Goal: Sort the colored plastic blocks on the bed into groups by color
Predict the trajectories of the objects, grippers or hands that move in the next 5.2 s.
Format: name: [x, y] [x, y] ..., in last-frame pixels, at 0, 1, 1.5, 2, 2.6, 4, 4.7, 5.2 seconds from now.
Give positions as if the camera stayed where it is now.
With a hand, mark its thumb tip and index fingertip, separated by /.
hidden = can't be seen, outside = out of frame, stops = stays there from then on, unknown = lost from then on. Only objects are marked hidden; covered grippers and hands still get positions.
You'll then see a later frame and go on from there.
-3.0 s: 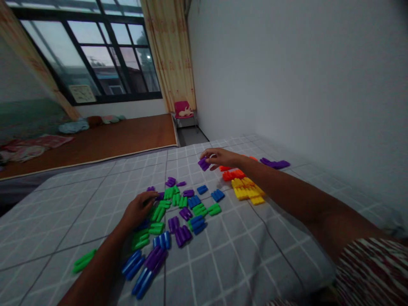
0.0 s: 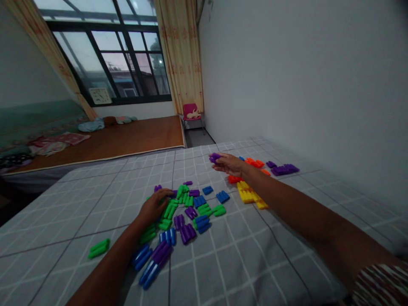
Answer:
purple block: [215, 158] [272, 161] [273, 163] [273, 163] [273, 163] [273, 163] hidden hidden
wide purple block: [188, 233] [188, 233] [188, 233] [188, 233] [189, 236] [281, 155] [274, 162] [276, 163]
left hand: [169, 199]/[174, 195] [168, 199]/[172, 195] [170, 197]/[175, 193] [172, 213]/[180, 211] [171, 215]/[178, 213] [155, 193]/[158, 191] [153, 194]/[157, 191] [152, 211]/[151, 196]
right hand: [216, 162]/[213, 156] [269, 165]/[269, 159] [261, 157]/[260, 154] [195, 218]/[188, 215] [192, 246]/[185, 233] [284, 159]/[278, 153] [281, 165]/[273, 162] [256, 158]/[252, 158]

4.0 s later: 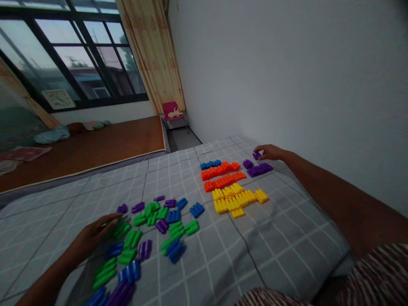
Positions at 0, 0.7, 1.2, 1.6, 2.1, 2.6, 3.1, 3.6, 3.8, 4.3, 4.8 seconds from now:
wide purple block: [257, 156] [251, 163] [252, 164] [253, 166] [253, 166] [253, 166] [253, 166] hidden hidden hidden hidden
purple block: [145, 250] [145, 250] [145, 250] [145, 250] [145, 250] [155, 227] [218, 182] [260, 153] [255, 159] [255, 162] hidden
purple block: [162, 226] [162, 226] [162, 226] [162, 226] [127, 233] [135, 237] stops
narrow purple block: [159, 198] [159, 198] [159, 198] [159, 198] [174, 182] stops
green block: [191, 227] [191, 227] [191, 227] [191, 222] [191, 218] [189, 219] stops
blue block: [175, 251] [175, 251] [175, 251] [174, 261] [167, 205] hidden hidden hidden hidden hidden hidden
left hand: [118, 222]/[124, 216] [116, 223]/[122, 217] [114, 245]/[116, 224] outside/[146, 270] [123, 234]/[129, 219] outside [131, 233]/[135, 216] [134, 229]/[137, 220] [133, 229]/[137, 221] [135, 228]/[139, 221] [144, 207]/[147, 201]
right hand: [259, 160]/[254, 153] [258, 165]/[250, 162] [232, 164]/[228, 163] [182, 264]/[162, 259] [168, 208]/[157, 202] [152, 235]/[151, 231] [166, 215]/[151, 211] [265, 156]/[256, 150] [262, 160]/[252, 156] [260, 160]/[251, 158] [183, 201]/[178, 202]

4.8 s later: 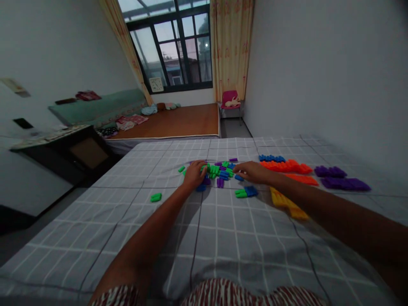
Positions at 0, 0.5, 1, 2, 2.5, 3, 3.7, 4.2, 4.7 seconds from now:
narrow purple block: [233, 160] [233, 160] [263, 158] [336, 152] hidden hidden hidden hidden hidden
purple block: [236, 158] [236, 158] [236, 158] [236, 158] [236, 158] [236, 158] [238, 159] [365, 165] [367, 179]
left hand: [208, 170]/[209, 167] [205, 185]/[209, 181] [223, 196]/[227, 197] [198, 167]/[200, 163] [198, 167]/[200, 163] [203, 169]/[204, 164] stops
right hand: [239, 177]/[234, 176] [219, 173]/[215, 172] [223, 165]/[218, 161] [337, 154]/[334, 152] unknown

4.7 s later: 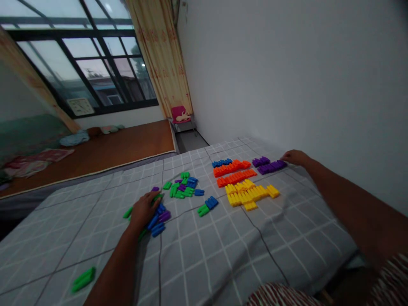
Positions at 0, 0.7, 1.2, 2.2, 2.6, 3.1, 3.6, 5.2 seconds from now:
purple block: [182, 188] [180, 189] [212, 177] [276, 155] [278, 154] [283, 157] [288, 160] hidden
left hand: [160, 198]/[161, 192] [169, 187]/[174, 182] [180, 182]/[184, 179] [167, 198]/[165, 189] [176, 200]/[176, 192] [186, 200]/[187, 193] [191, 203]/[193, 195] [154, 230]/[157, 222]
right hand: [282, 158]/[284, 160] [183, 191]/[181, 188] [188, 191]/[184, 187] [276, 152]/[275, 150] [280, 155]/[282, 154] [272, 158]/[273, 157] [290, 159]/[292, 160] [255, 146]/[256, 148]

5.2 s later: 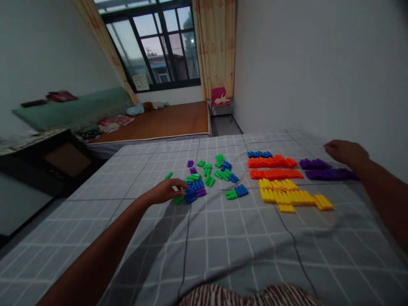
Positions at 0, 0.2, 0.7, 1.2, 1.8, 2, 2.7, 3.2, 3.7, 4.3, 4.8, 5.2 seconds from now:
purple block: [201, 193] [201, 193] [202, 188] [309, 148] [360, 171] stops
purple block: [193, 171] [193, 171] [193, 171] [193, 171] [193, 171] [193, 171] [191, 162] [203, 163] [250, 166] [327, 162] stops
left hand: [187, 194]/[190, 189] [189, 202]/[197, 191] [191, 183]/[196, 180] [195, 180]/[196, 179] [195, 180]/[196, 178] [195, 180]/[197, 180] [192, 171]/[199, 167] [205, 168]/[206, 163] [242, 175]/[245, 164] [202, 174]/[205, 171] [186, 164]/[187, 160] [197, 168]/[200, 164]
right hand: [309, 143]/[309, 146] [265, 154]/[264, 155] [203, 193]/[202, 188] [304, 154]/[302, 151] [346, 163]/[356, 167] [349, 163]/[363, 175] [224, 165]/[223, 165] [219, 166]/[216, 162] [250, 169]/[250, 165] [326, 160]/[331, 162] [283, 148]/[282, 148] [226, 170]/[222, 169]

